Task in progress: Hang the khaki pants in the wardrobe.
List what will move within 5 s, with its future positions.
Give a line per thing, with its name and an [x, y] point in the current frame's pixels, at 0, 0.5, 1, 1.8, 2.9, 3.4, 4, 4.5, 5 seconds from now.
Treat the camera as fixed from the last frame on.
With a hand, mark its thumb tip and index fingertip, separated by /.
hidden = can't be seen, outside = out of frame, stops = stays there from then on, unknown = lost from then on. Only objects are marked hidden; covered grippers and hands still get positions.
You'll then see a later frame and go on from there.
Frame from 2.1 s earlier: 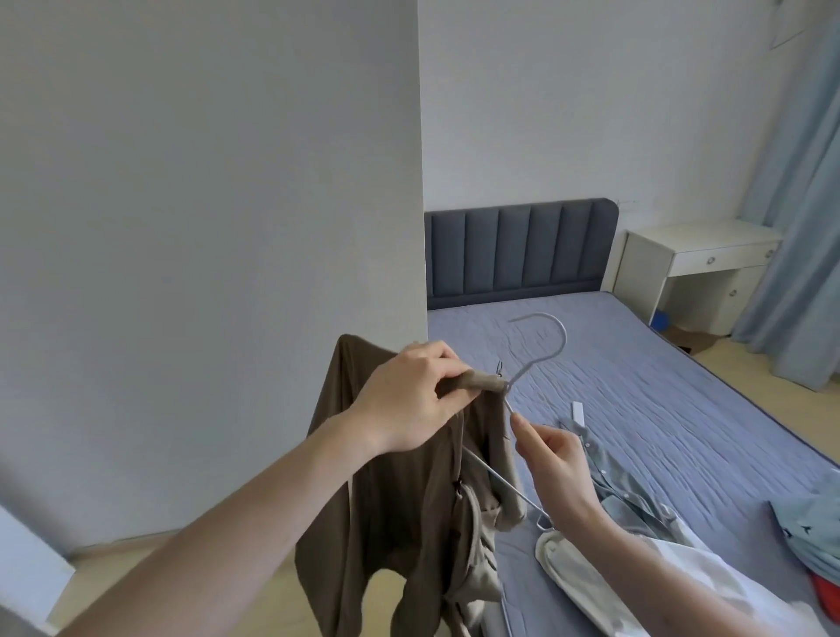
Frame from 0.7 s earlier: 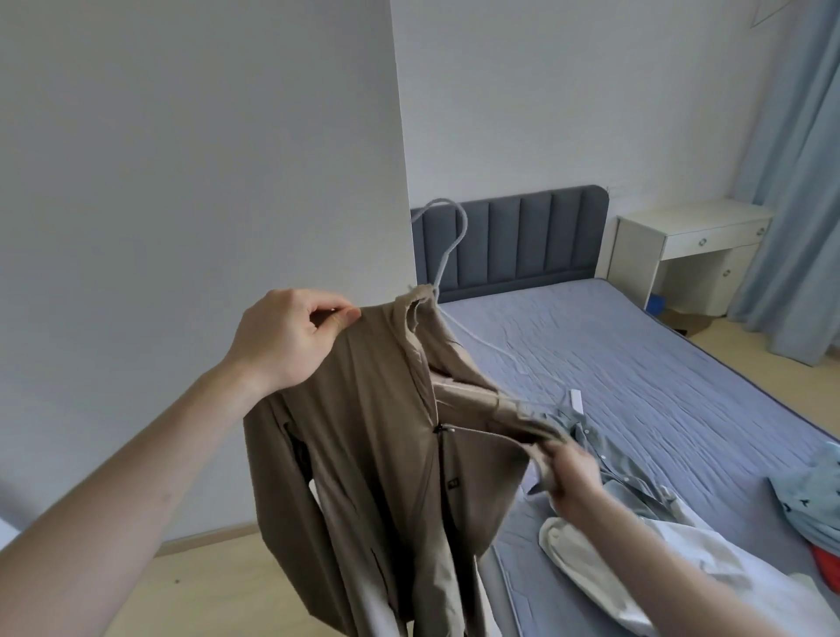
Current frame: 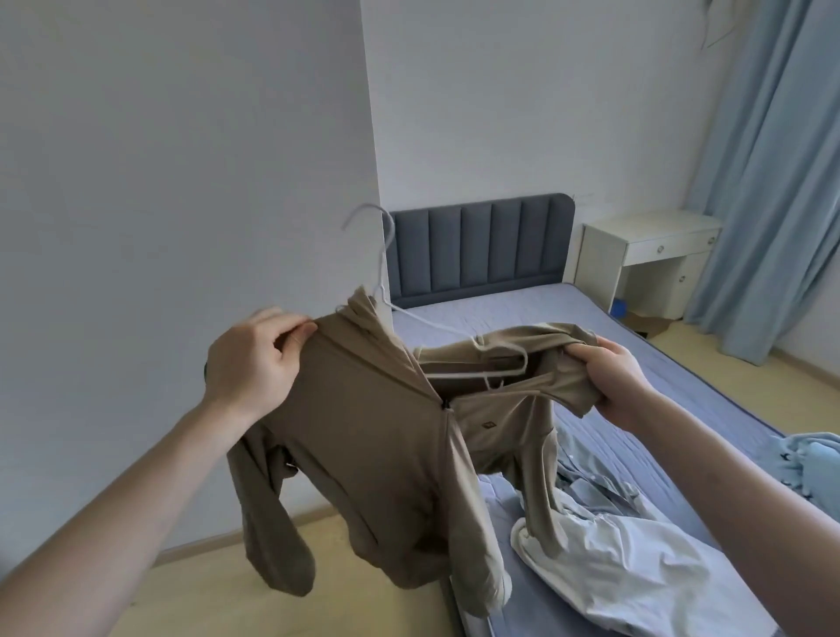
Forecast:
khaki garment: [394, 440] [437, 445] [436, 421] [217, 493] outside outside outside outside hidden
white wire hanger: [391, 322] [409, 296] [406, 305] [123, 428] outside outside outside outside outside
left hand: [304, 321]/[309, 325] [353, 341]/[357, 354] [334, 337]/[341, 348] [87, 478]/[109, 479] outside outside outside outside outside
right hand: [565, 345]/[558, 340] [458, 328]/[438, 310] [517, 336]/[514, 313] [269, 416]/[303, 418] outside outside outside outside outside

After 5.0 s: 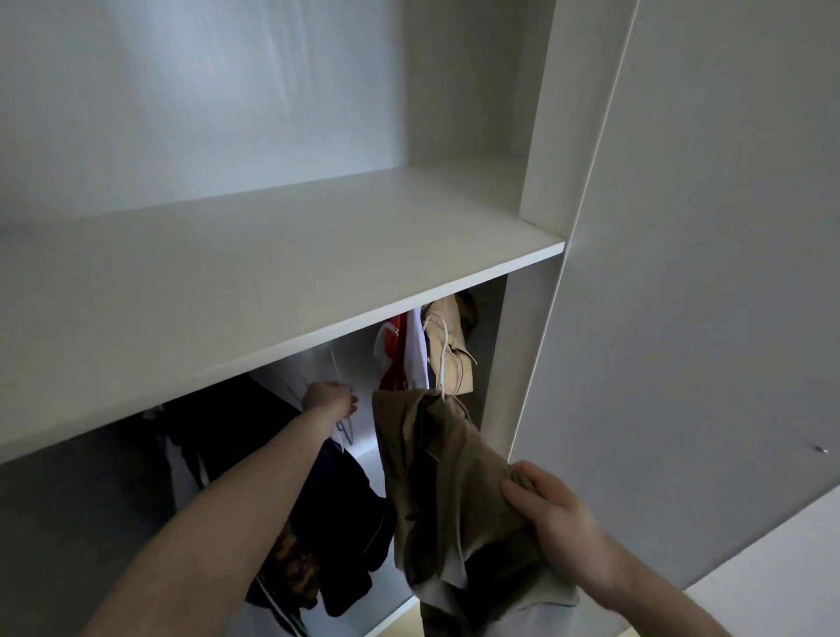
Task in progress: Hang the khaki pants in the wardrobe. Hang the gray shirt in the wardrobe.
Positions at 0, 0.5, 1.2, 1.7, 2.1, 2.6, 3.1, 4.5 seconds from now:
khaki garment: [459, 506] [404, 461] [423, 422] [419, 405] [416, 415] [413, 415] [404, 393] hidden
white wire hanger: [442, 387] [395, 327] hidden hidden hidden hidden hidden hidden
white wire hanger: [335, 381] [310, 387] [315, 382] [320, 382] [328, 388] [344, 404] [404, 462] hidden
left hand: [347, 390]/[350, 393] [324, 412]/[329, 412] [344, 393]/[345, 394] [360, 369]/[360, 376] [371, 379]/[378, 388] [383, 405]/[394, 408] [435, 541]/[441, 551] unknown
right hand: [494, 484]/[507, 509] [420, 393]/[416, 399] [423, 338]/[422, 331] [417, 353]/[409, 340] [411, 353]/[411, 332] [431, 392]/[426, 386] [497, 513]/[493, 504] unknown

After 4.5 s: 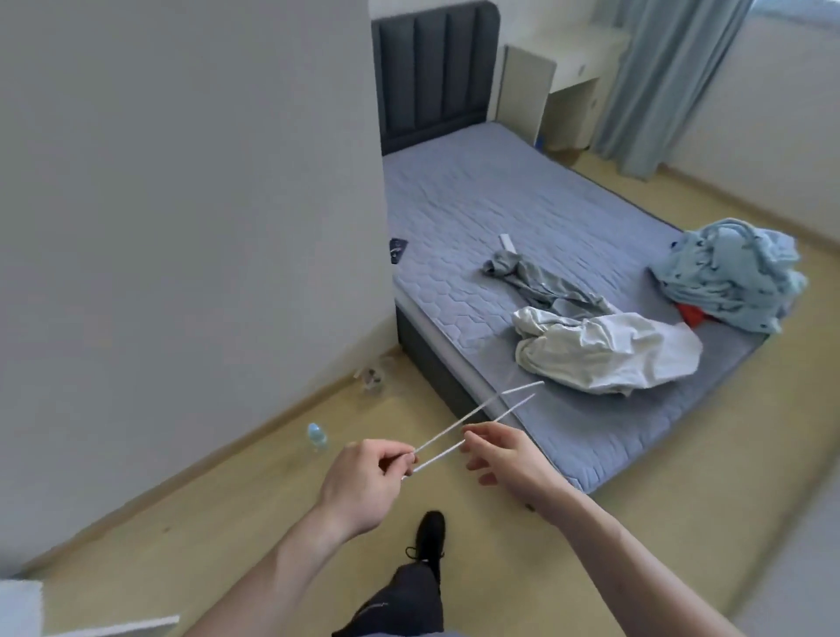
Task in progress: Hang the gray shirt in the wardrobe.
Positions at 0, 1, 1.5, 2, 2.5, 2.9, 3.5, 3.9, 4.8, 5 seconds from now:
white wire hanger: [472, 420] [706, 334] [716, 313] [701, 340] [730, 306] [722, 322] [705, 297] [671, 308] [689, 178] [706, 88]
gray button-up shirt: [545, 285] [545, 285] [545, 285] [545, 285] [545, 285] [545, 285] [545, 285] [553, 310] [577, 226] [581, 191]
off-white garment: [606, 349] [606, 349] [606, 349] [606, 349] [637, 316] [643, 351] [613, 364] outside stops
left hand: [409, 457]/[417, 467] [592, 320]/[586, 324] [620, 342]/[617, 346] [613, 391]/[599, 376] [644, 307]/[652, 307] [649, 310]/[669, 309] [658, 330]/[655, 330] [597, 339]/[594, 338] [620, 129]/[628, 115] [653, 68]/[663, 45]
right hand: [466, 432]/[459, 434] [690, 324]/[684, 331] [706, 319]/[702, 323] [699, 347]/[692, 348] [738, 321]/[726, 319] [721, 323]/[719, 328] [701, 300]/[702, 304] [669, 314]/[669, 316] [675, 201]/[678, 192] [686, 132]/[687, 114]

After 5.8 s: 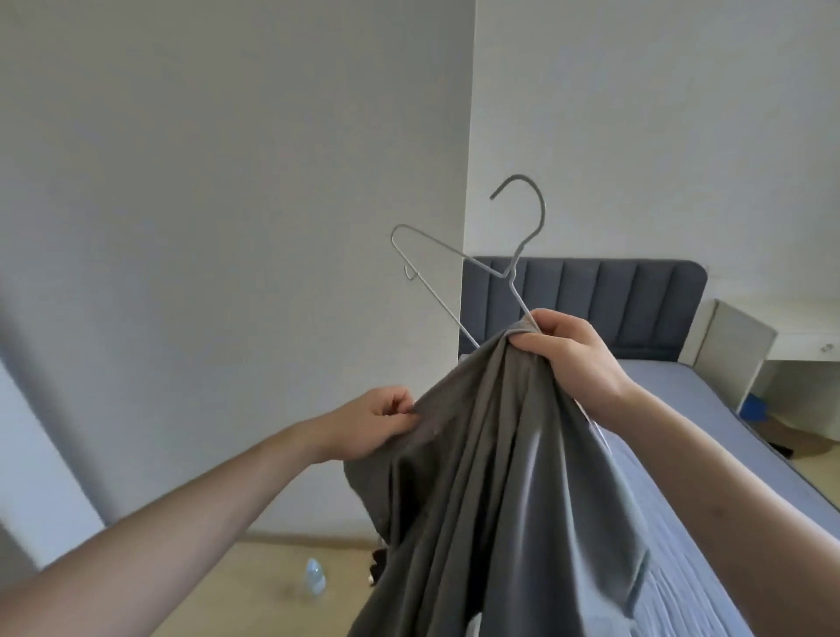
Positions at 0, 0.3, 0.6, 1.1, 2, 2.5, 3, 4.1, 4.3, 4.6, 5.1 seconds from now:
white wire hanger: [499, 289] [504, 333] [485, 405] [473, 417] [395, 434] [398, 404] [391, 398] [335, 379] [328, 371] [280, 397] [290, 376]
gray button-up shirt: [505, 493] [460, 507] [400, 507] [339, 494] [234, 489] [286, 487] [290, 482] [237, 509] [248, 497] [276, 518] [277, 486]
left hand: [425, 418]/[399, 421] [359, 446]/[358, 452] [319, 351]/[330, 371] [302, 321]/[284, 351] [244, 315]/[200, 344] [304, 411]/[330, 395] [277, 346]/[282, 323] [234, 325]/[217, 355] [230, 312]/[202, 344] [182, 353]/[144, 378] [209, 358]/[187, 387]
right hand: [512, 337]/[512, 349] [512, 379]/[526, 384] [489, 444]/[526, 443] [476, 445]/[503, 445] [415, 423]/[416, 464] [417, 404]/[416, 452] [414, 403]/[409, 448] [376, 515]/[378, 490] [327, 514]/[337, 516] [419, 392]/[426, 411] [347, 304]/[354, 333]

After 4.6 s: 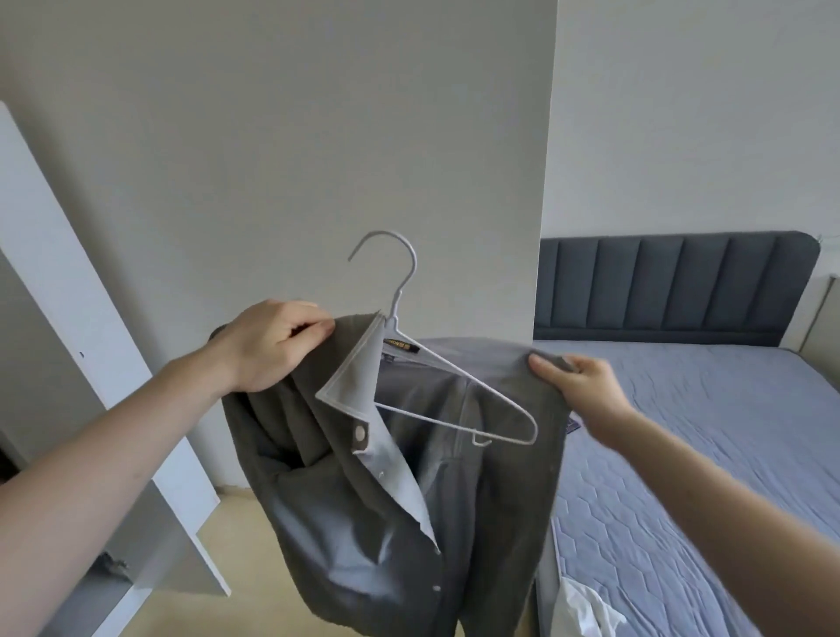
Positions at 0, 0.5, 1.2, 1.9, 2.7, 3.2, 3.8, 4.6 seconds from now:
white wire hanger: [407, 361] [406, 346] [379, 260] [390, 314] [181, 364] outside outside outside
gray button-up shirt: [394, 473] [393, 444] [445, 448] [403, 457] [216, 508] outside outside outside
left hand: [329, 322]/[300, 343] [339, 330]/[324, 354] [338, 321]/[327, 353] [324, 328]/[298, 358] [171, 415]/[119, 452] outside outside outside
right hand: [525, 362]/[531, 381] [480, 273]/[482, 300] [424, 438]/[408, 421] [499, 350]/[483, 331] [201, 412]/[218, 407] [81, 454]/[111, 456] outside/[9, 431] outside

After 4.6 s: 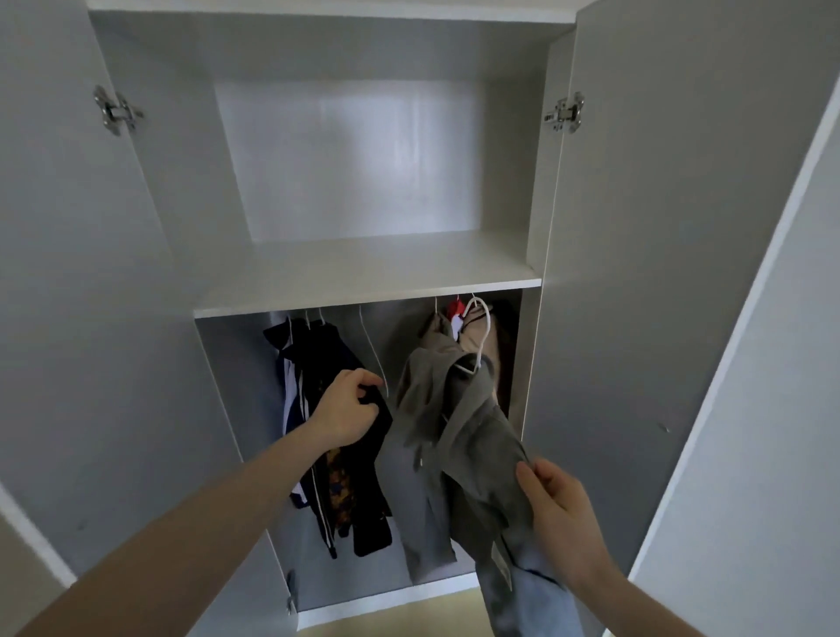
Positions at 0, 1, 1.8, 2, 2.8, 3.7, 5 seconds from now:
white wire hanger: [476, 361] [466, 358] [425, 352] [424, 350] [404, 344] [394, 312] hidden
gray button-up shirt: [472, 473] [414, 452] [406, 415] [404, 415] [382, 415] [373, 413] [405, 398]
white wire hanger: [373, 349] [373, 349] [373, 349] [378, 352] [346, 356] [339, 367] [353, 369]
left hand: [370, 408]/[381, 383] [333, 392]/[338, 379] [392, 371]/[373, 365] [393, 378]/[391, 383] [351, 370]/[351, 372] [329, 376]/[331, 372] [356, 364]/[362, 359]
right hand: [516, 468]/[529, 506] [461, 423]/[448, 434] [431, 423]/[426, 440] [430, 413]/[421, 429] [416, 403]/[403, 416] [398, 359]/[400, 366] [412, 349]/[410, 354]

